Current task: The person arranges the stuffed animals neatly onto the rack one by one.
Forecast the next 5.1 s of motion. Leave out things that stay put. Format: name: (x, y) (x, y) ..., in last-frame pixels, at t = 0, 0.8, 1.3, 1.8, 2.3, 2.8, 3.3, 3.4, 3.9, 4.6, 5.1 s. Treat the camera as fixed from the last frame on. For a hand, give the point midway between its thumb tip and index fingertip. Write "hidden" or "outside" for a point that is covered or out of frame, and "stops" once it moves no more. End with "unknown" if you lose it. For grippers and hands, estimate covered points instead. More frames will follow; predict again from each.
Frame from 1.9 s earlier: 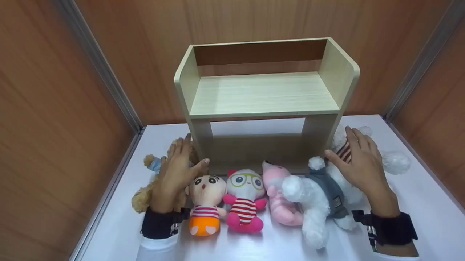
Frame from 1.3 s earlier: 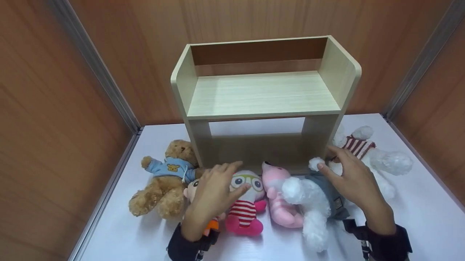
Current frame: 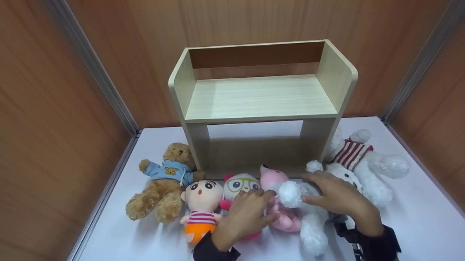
white teddy bear in grey shirt: (320, 207) (320, 207) (322, 202) (324, 200) (324, 199) (324, 199) (324, 198) (324, 196) (324, 190) (323, 184) (322, 179)
left hand: (274, 207) (281, 195) (290, 201) (288, 204) (288, 203) (286, 204) (289, 204) (289, 204) (293, 204) (297, 208) (291, 201)
right hand: (297, 187) (294, 197) (295, 198) (329, 178) (334, 180) (335, 179) (339, 179) (339, 178) (346, 170) (346, 162) (348, 158)

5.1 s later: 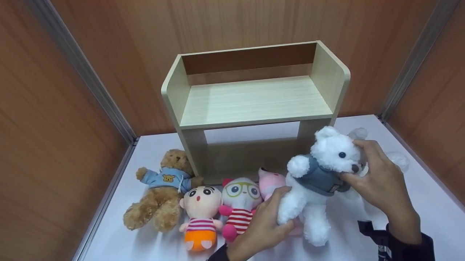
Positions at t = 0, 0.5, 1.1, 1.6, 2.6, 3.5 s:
white teddy bear in grey shirt: (319, 180) (317, 178) (314, 171) (319, 173) (311, 175) (302, 179)
left hand: (290, 204) (289, 199) (287, 199) (292, 204) (284, 197) (171, 122)
right hand: (345, 158) (344, 153) (340, 148) (334, 150) (326, 151) (315, 154)

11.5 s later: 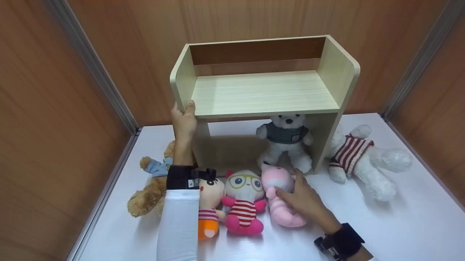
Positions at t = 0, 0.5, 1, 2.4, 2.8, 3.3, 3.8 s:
pink striped hippo plush: (280, 196) (280, 195) (281, 196) (281, 196) (282, 195) (284, 192) (287, 179)
right hand: (282, 178) (280, 182) (280, 185) (279, 185) (281, 184) (284, 179) (290, 168)

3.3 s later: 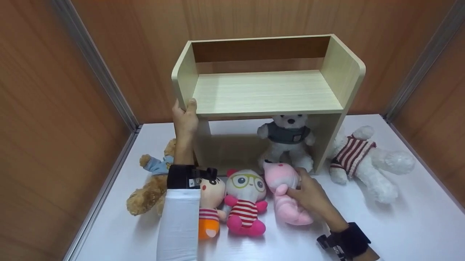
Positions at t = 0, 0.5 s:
pink striped hippo plush: (285, 192) (288, 180)
right hand: (285, 179) (291, 169)

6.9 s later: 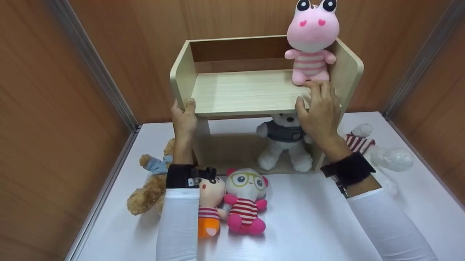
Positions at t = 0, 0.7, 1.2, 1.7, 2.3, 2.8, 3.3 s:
right hand: (299, 91) (289, 135) (262, 181) (247, 190) stops

